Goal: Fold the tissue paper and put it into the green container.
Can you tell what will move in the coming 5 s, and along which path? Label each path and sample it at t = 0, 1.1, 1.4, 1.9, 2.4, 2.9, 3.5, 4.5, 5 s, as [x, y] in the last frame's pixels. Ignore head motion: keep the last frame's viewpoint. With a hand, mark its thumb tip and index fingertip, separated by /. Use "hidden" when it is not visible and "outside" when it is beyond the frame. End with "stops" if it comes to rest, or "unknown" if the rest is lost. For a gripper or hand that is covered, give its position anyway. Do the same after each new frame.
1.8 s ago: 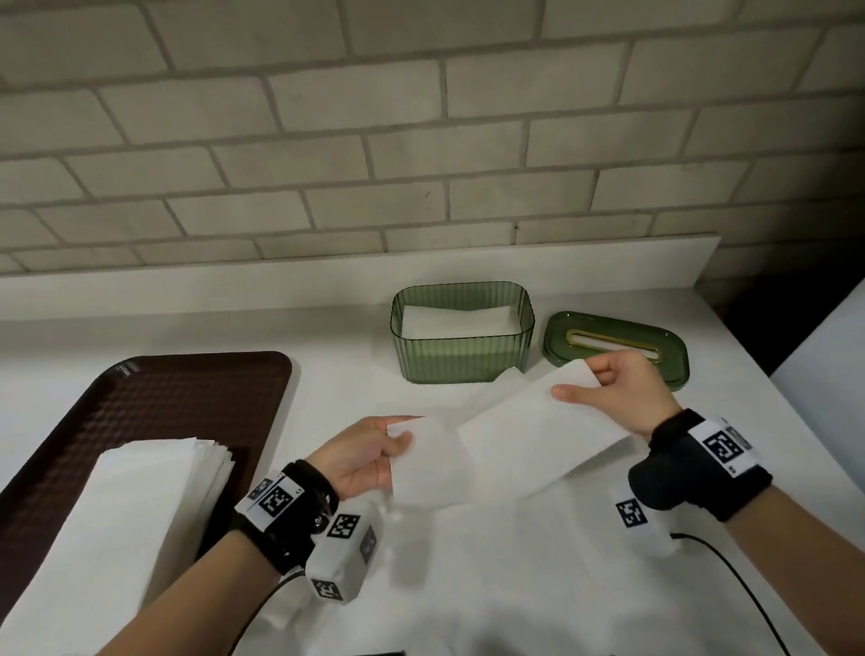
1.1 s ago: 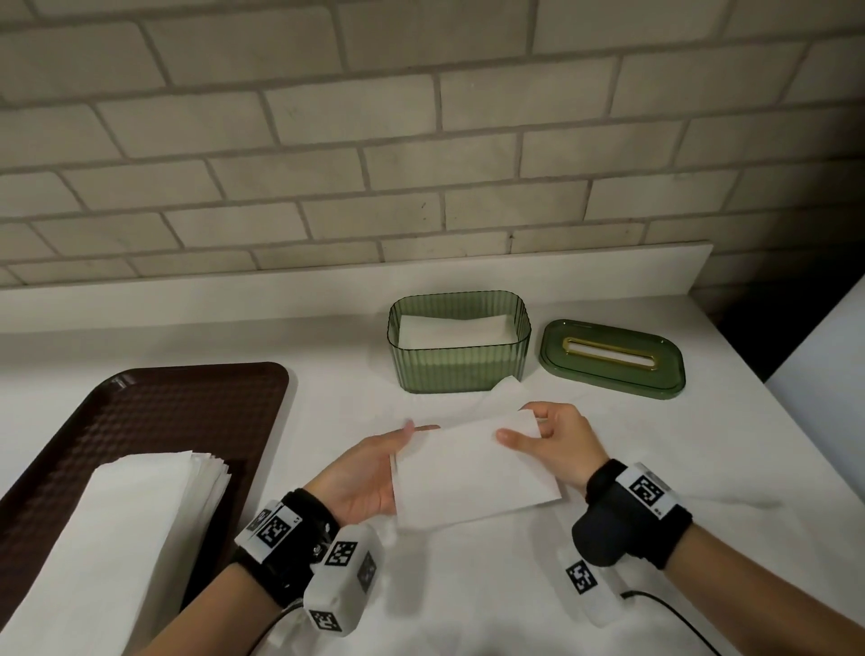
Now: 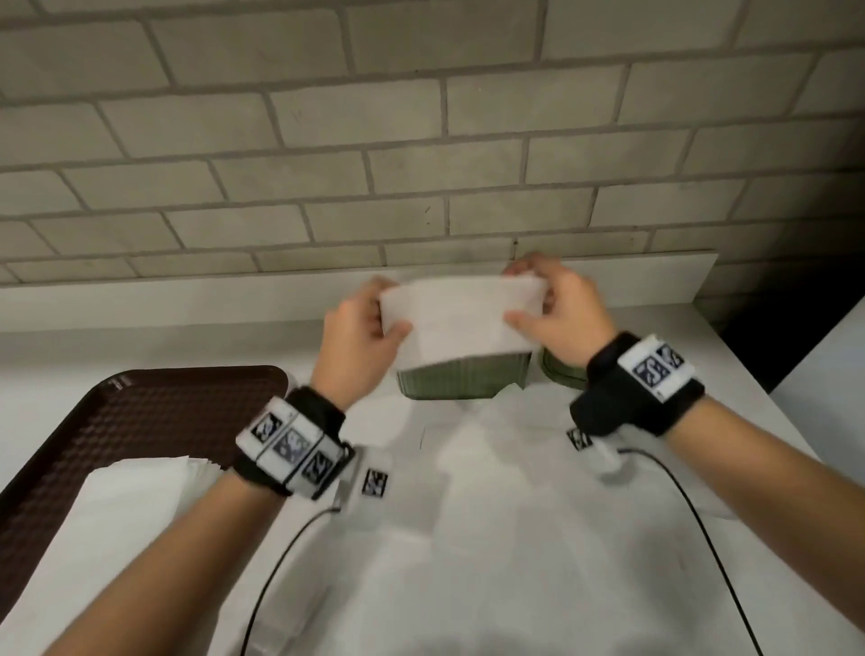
white folded tissue: [459, 318] [464, 346] [463, 348] [463, 348] [463, 348] [463, 348] [463, 348] [463, 348] hidden
white folded tissue: hidden hidden hidden [496, 462] [441, 455] [562, 438] [507, 521] [473, 484] [448, 311]
left hand: [405, 320]/[400, 288] [460, 344]/[446, 347] [445, 351]/[446, 358] [446, 522]/[464, 440] [430, 457]/[428, 437] [392, 465]/[349, 381] [422, 376]/[494, 429] [472, 446]/[476, 402] [398, 313]/[370, 274]
right hand: [506, 317]/[505, 280] [460, 334]/[475, 347] [505, 341]/[518, 346] [543, 492]/[503, 428] [546, 414]/[546, 411] [650, 350]/[611, 384] [491, 441]/[488, 358] [483, 418]/[471, 394] [503, 291]/[517, 264]

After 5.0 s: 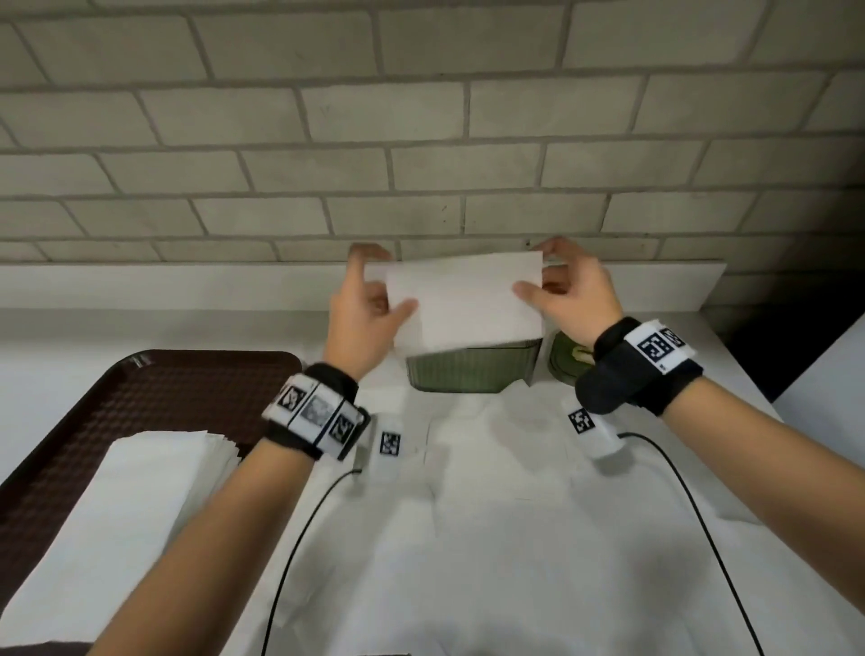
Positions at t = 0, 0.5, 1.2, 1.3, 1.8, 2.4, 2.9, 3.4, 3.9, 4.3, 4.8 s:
white folded tissue: [464, 302] [473, 320] [466, 333] stops
white folded tissue: hidden hidden hidden [474, 439] [474, 447] [518, 377] [480, 413] [466, 397] [470, 384] [478, 416] [478, 407]
left hand: [414, 303]/[390, 264] [426, 324]/[435, 294] [431, 315]/[420, 345] [413, 328]/[415, 342] [398, 552]/[397, 447] [408, 453]/[405, 437] [503, 405]/[485, 376] [469, 358]/[428, 324] [443, 402]/[428, 372] [460, 416]/[448, 382] [440, 404]/[445, 384]
right hand: [515, 287]/[530, 262] [520, 311]/[526, 292] [486, 306]/[509, 331] [488, 339]/[506, 350] [508, 471]/[505, 412] [523, 364]/[536, 351] [463, 379]/[497, 392] [505, 325]/[489, 329] [514, 387]/[514, 359] [503, 379]/[504, 383] [499, 413]/[505, 385]

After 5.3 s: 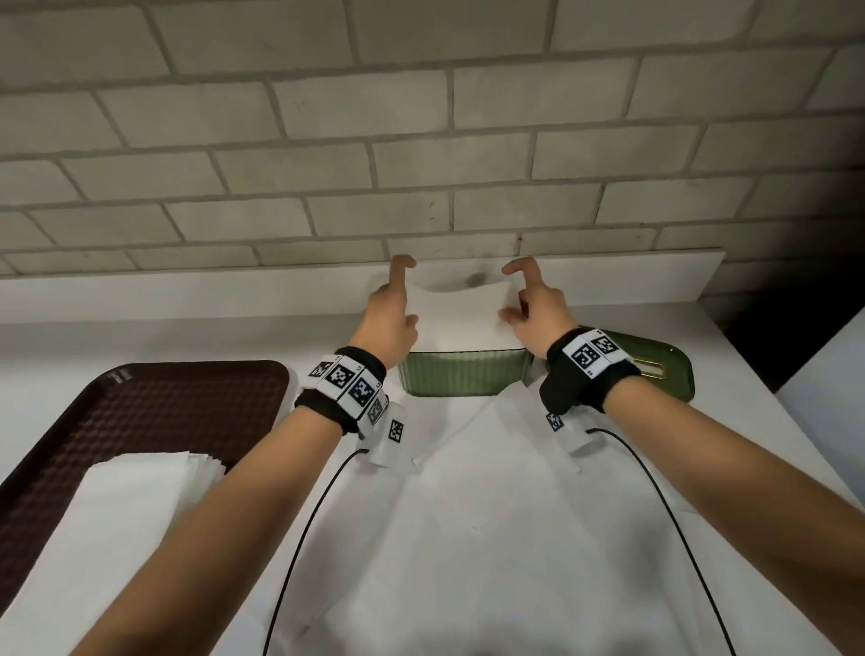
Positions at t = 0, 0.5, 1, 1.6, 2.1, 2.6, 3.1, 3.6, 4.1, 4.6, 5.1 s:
white folded tissue: [459, 317] [464, 341] stops
few white tissues: hidden hidden hidden [636, 545] [690, 541] [673, 511] [632, 474] [531, 463] [499, 456] [503, 459] [474, 431]
left hand: [409, 315]/[413, 268] [450, 327]/[416, 366] outside/[381, 518] [415, 648]/[409, 489] [405, 512]/[392, 466] [601, 501]/[565, 379] [503, 369]/[564, 404] [515, 427]/[444, 363] [510, 432]/[489, 419] [497, 413]/[488, 409] [436, 409]/[430, 397]
right hand: [510, 309]/[506, 275] [482, 321]/[495, 352] [583, 547]/[565, 463] [554, 568]/[549, 481] [680, 588]/[708, 477] [691, 502]/[704, 436] [675, 428]/[672, 420] [544, 404]/[541, 385] [478, 445]/[497, 409] [492, 477]/[504, 410] [511, 409]/[517, 385]

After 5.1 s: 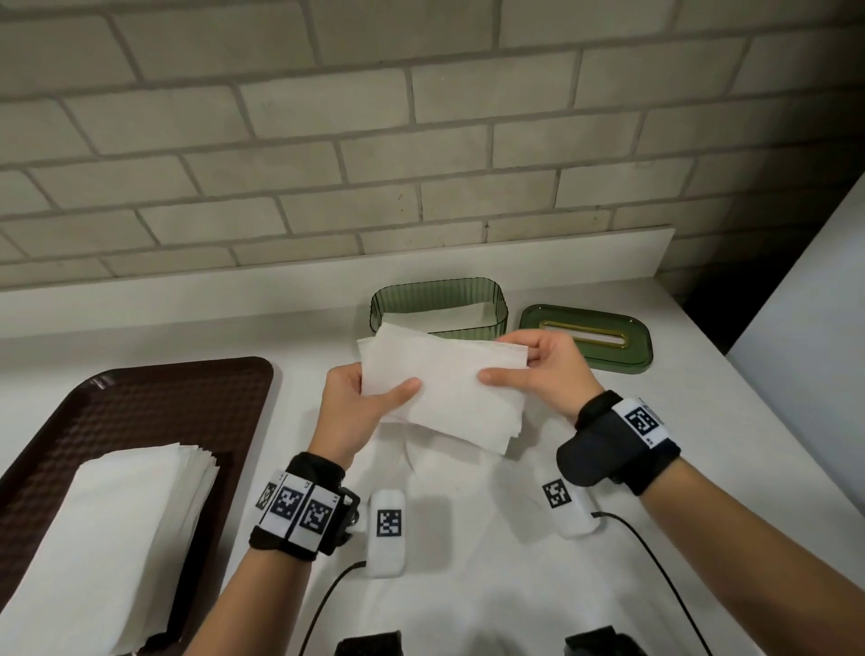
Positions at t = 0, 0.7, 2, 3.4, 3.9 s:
few white tissues: [443, 384] [465, 404] [431, 311] stops
bunch of white tissues: hidden hidden hidden [461, 362] [427, 409]
left hand: [414, 383]/[408, 372] [439, 415]/[430, 402] [380, 318]/[389, 323] [337, 383]/[346, 376] [395, 365]/[430, 366]
right hand: [483, 377]/[487, 355] [499, 408]/[486, 361] [443, 316]/[456, 318] [468, 340]/[461, 325] [417, 369]/[419, 351]

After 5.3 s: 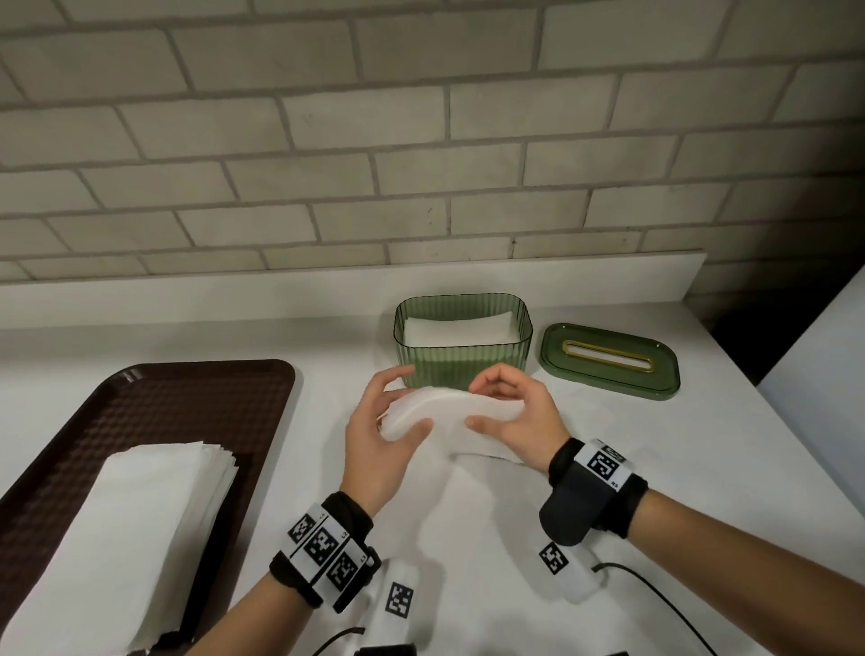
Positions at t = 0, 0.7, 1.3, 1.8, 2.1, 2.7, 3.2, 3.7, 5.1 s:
bunch of white tissues: [450, 419] [459, 429] [470, 423] [462, 405] [456, 283] [462, 317] [457, 340] stops
white tissue sheets: hidden hidden hidden hidden hidden hidden hidden [476, 487] [496, 492]
left hand: [432, 422]/[416, 376] [449, 442]/[428, 394] [445, 432]/[434, 408] [431, 412]/[418, 394] [404, 300]/[388, 262] [439, 312]/[420, 325] [345, 343]/[342, 340] [411, 416]/[354, 376] [369, 412]/[442, 445]
right hand: [464, 422]/[474, 395] [472, 445]/[490, 408] [482, 445]/[498, 417] [478, 426]/[481, 395] [504, 275]/[503, 268] [470, 315]/[492, 327] [513, 335]/[527, 352] [486, 538]/[480, 459] [546, 449]/[538, 441]

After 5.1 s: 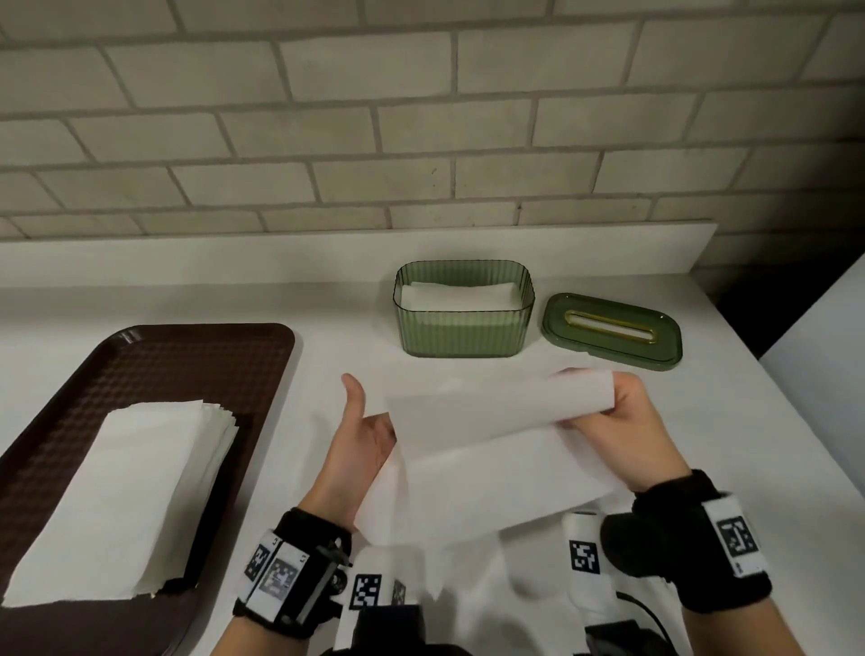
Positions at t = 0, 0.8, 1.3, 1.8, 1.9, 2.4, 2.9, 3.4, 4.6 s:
white tissue sheets: [493, 453] [486, 412] [482, 421] [456, 402] [442, 392] [290, 414] [352, 456] [394, 405] [442, 462]
single white tissue: hidden hidden hidden hidden [528, 588] [475, 518] [453, 392] [389, 400] [439, 464]
left hand: [368, 373]/[441, 408] [396, 341]/[427, 365] [410, 315]/[459, 319] [443, 365]/[445, 320] [419, 356]/[406, 299] [282, 408]/[251, 367] [330, 427]/[336, 406] [368, 372]/[385, 360] [429, 429]/[418, 410]
right hand: [546, 412]/[538, 403] [527, 384]/[511, 366] [479, 350]/[470, 330] [460, 325]/[464, 320] [470, 306]/[467, 302] [442, 528]/[456, 465] [456, 391]/[453, 330] [418, 437]/[433, 355] [452, 432]/[456, 406]

